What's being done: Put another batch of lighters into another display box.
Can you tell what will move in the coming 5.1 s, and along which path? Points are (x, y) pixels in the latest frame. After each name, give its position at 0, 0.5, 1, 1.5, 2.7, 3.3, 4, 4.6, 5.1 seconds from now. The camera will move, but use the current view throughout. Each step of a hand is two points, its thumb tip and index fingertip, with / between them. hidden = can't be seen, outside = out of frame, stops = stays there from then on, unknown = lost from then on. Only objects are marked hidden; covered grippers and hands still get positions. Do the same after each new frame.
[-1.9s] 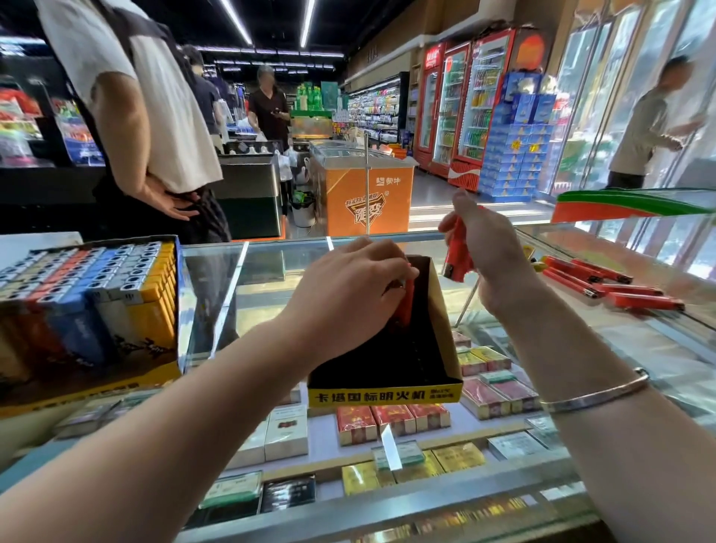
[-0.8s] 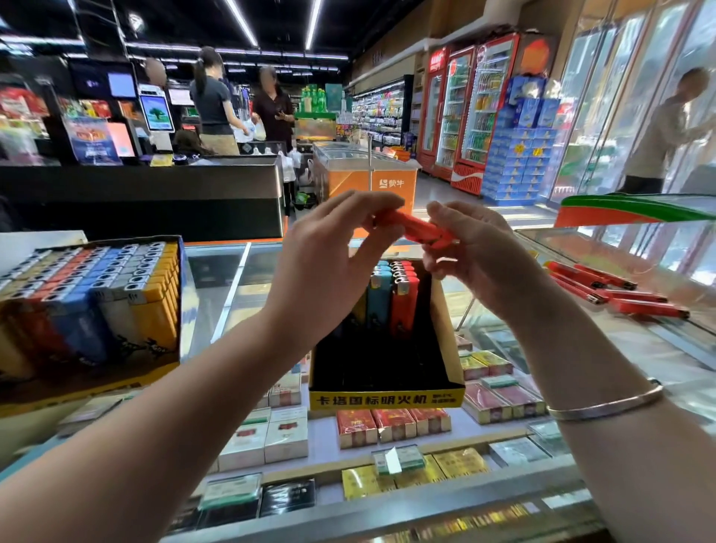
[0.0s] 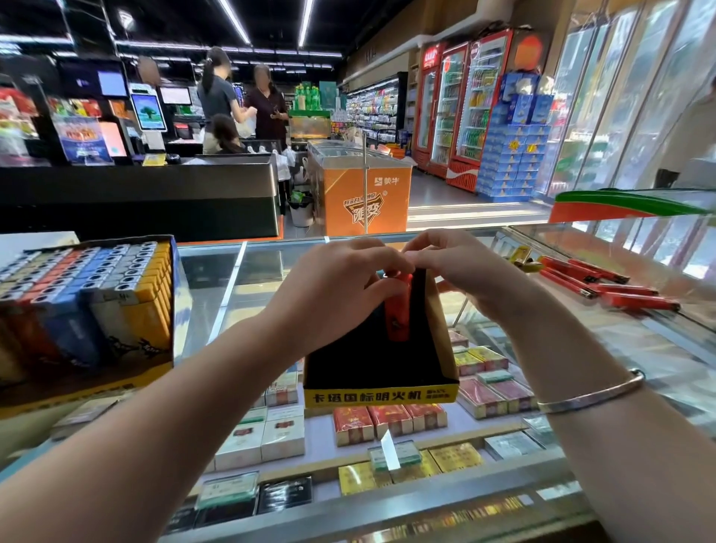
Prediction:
black and yellow lighter display box: (379, 341) (379, 341) (379, 341) (377, 340) (411, 329) (409, 330) (408, 330) (413, 334) (413, 332)
red lighter: (397, 307) (402, 308) (401, 308) (432, 308) stops
yellow lighter: hidden hidden hidden hidden hidden hidden (488, 276) (469, 220) (409, 241)
yellow lighter: hidden hidden hidden hidden hidden hidden hidden (503, 195) (450, 219)
red lighter: hidden hidden hidden hidden hidden hidden (503, 274) (500, 244) (454, 267)
left hand: (406, 283)/(415, 265) (403, 286)/(430, 262) (405, 294)/(417, 275) (386, 296)/(396, 253) (370, 323)/(384, 263) (366, 324)/(384, 267) (363, 322)/(375, 264) (375, 316)/(370, 237) (403, 277)/(395, 270)
right hand: (402, 256)/(398, 258) (399, 253)/(397, 259) (400, 253)/(397, 259) (407, 254)/(401, 263) (557, 285)/(557, 277) (531, 267)/(510, 240) (492, 294)/(497, 287) (462, 188)/(465, 189) (416, 216)/(421, 216)

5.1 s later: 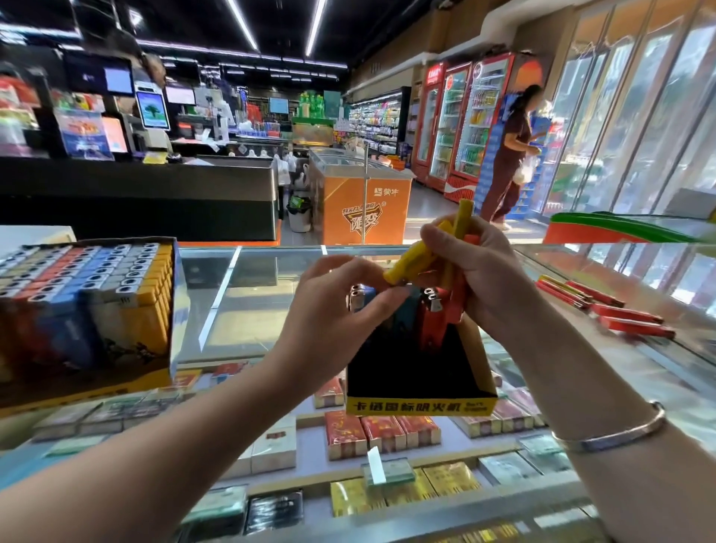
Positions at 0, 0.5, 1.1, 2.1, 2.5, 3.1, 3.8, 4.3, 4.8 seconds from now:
yellow lighter: (416, 257) (382, 266) (388, 310) (388, 314) (388, 314) hidden hidden hidden hidden
yellow lighter: (458, 237) (483, 235) (481, 239) (414, 262) (404, 267) (398, 299) (389, 320) stops
red lighter: (460, 286) (478, 278) (476, 283) (437, 283) (442, 273) (485, 276) (473, 281) (478, 283) (443, 276)
left hand: (410, 293)/(401, 285) (364, 244)/(375, 229) (393, 297)/(398, 280) (406, 274)/(403, 253) (391, 288)/(403, 246) (398, 281)/(394, 255) (394, 304)/(396, 285) (399, 312)/(401, 285) (433, 305)/(425, 287)
right hand: (425, 232)/(428, 233) (446, 219)/(452, 227) (448, 221)/(454, 232) (428, 275)/(388, 240) (422, 281)/(403, 258) (456, 240)/(451, 229) (448, 216)/(447, 229) (468, 195)/(462, 251) (462, 199)/(452, 251)

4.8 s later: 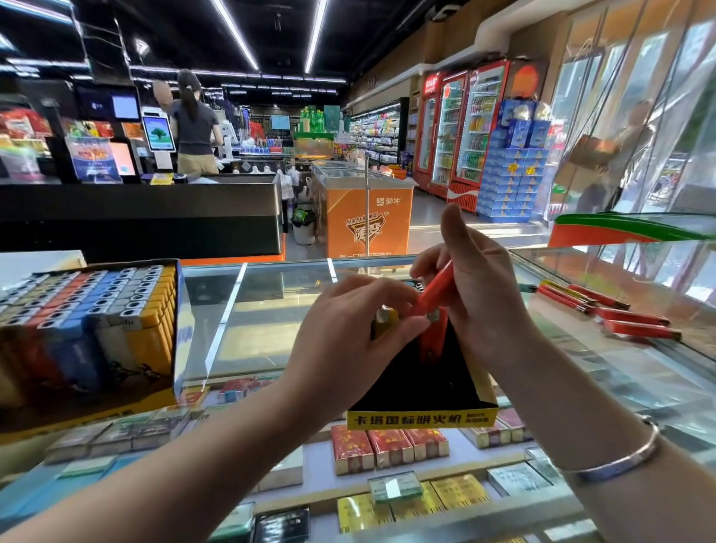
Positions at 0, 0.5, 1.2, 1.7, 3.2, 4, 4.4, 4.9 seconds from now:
red lighter: (436, 289) (423, 308) (435, 340) (438, 342) (441, 336) (442, 348) stops
teal lighter: (526, 288) (526, 288) (526, 288) (526, 288) (526, 288) (499, 286) (491, 285) (503, 285)
left hand: (427, 318)/(420, 300) (395, 285)/(408, 272) (446, 312)/(438, 305) (446, 319)/(439, 313) (431, 339)/(444, 305) (373, 357)/(389, 289) stops
right hand: (451, 213)/(444, 264) (477, 206)/(463, 247) (421, 272)/(417, 280) (421, 271)/(416, 280) (421, 269)/(416, 282) (498, 280)/(489, 274) (495, 298)/(490, 271) (515, 288)/(501, 288)

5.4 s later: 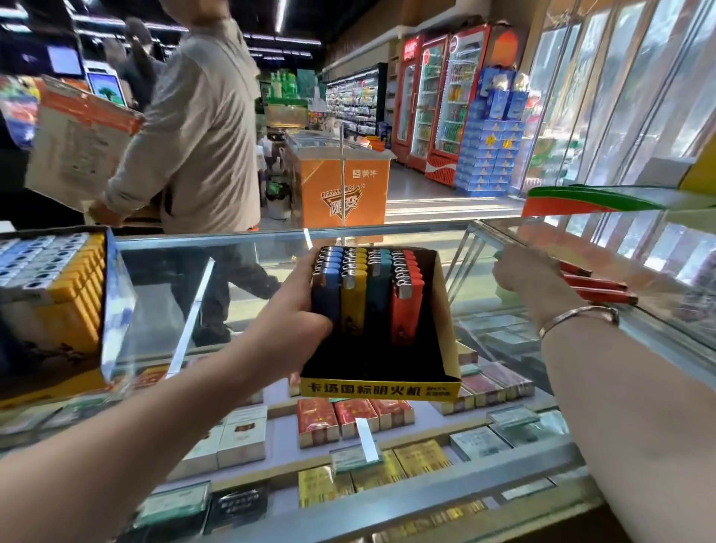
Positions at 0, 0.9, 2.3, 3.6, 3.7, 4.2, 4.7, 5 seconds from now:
black and yellow lighter display box: (378, 329) (363, 327) (355, 324) stops
red lighter: hidden (473, 269) (348, 256) (379, 312) stops
yellow lighter: hidden hidden (421, 232) (424, 243) (423, 235) (346, 221) (327, 282) (326, 302)
teal lighter: (470, 244) (468, 227) (437, 210) (444, 240) (443, 236) (406, 233) (444, 230) (440, 232)
left hand: (324, 330)/(351, 247) (306, 315)/(326, 238) (335, 231)/(332, 206) (377, 304)/(388, 271) (379, 311)/(386, 266) (329, 235)/(327, 221) (332, 253)/(346, 233) (339, 276)/(345, 255)
right hand: (506, 264)/(510, 258) (451, 251)/(448, 235) (405, 172)/(412, 181) (431, 186)/(423, 209) (432, 177)/(421, 201) (371, 188)/(390, 203) (428, 177)/(429, 196) (429, 175)/(425, 199)

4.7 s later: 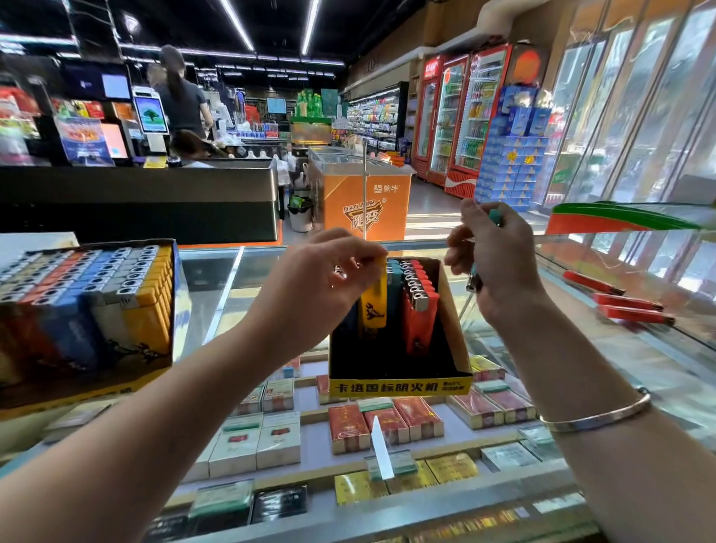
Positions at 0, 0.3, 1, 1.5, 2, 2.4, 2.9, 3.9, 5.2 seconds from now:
black and yellow lighter display box: (396, 334) (396, 334) (396, 334) (396, 334) (396, 334) (396, 334) (396, 334) (396, 334) (429, 345)
yellow lighter: (375, 294) (372, 313) (367, 313) (367, 314) (403, 327) stops
teal lighter: (483, 249) (480, 250) (455, 247) (452, 248) (415, 244) (400, 246) (388, 284) (393, 306) (426, 314)
left hand: (380, 268)/(392, 250) (384, 289)/(389, 270) (374, 285)/(369, 271) (371, 291)/(367, 280) (396, 269)/(386, 235) (378, 255)/(374, 228) (389, 269)/(398, 257) (412, 271)/(406, 266) (392, 359)/(411, 264)
right hand: (466, 199)/(467, 217) (467, 197)/(463, 219) (463, 207)/(458, 220) (461, 208)/(452, 220) (427, 204)/(434, 217) (432, 200)/(435, 227) (452, 213)/(444, 236) (444, 221)/(437, 243) (598, 318)/(609, 301)

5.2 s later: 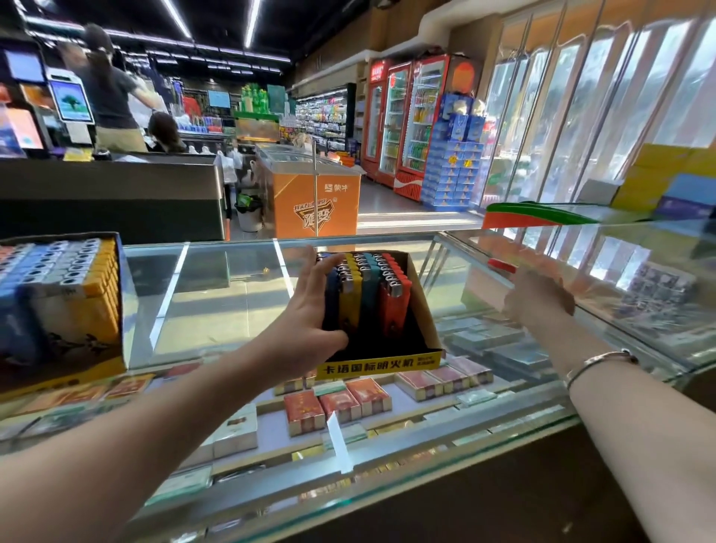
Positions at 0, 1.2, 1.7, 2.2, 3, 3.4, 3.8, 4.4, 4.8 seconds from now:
red lighter: hidden hidden hidden hidden (392, 206) (351, 240) (357, 234) (390, 310) (406, 314)
bunch of red lighters: (537, 284) (506, 272) (497, 264) (492, 268) (412, 214) (383, 226) (407, 233) (436, 247) (438, 246)
left hand: (342, 337)/(355, 251) (344, 332)/(358, 258) (345, 334)/(357, 258) (340, 327)/(356, 259) (345, 289)/(343, 245) (350, 267)/(347, 235) (341, 251)/(351, 214) (400, 294)/(404, 279) (415, 292)/(410, 284)
right hand: (514, 297)/(522, 282) (514, 286)/(521, 280) (506, 275)/(506, 258) (494, 274)/(491, 263) (389, 170)/(400, 183) (354, 200)/(368, 211) (368, 197)/(376, 215) (406, 206)/(409, 221) (406, 205)/(407, 222)

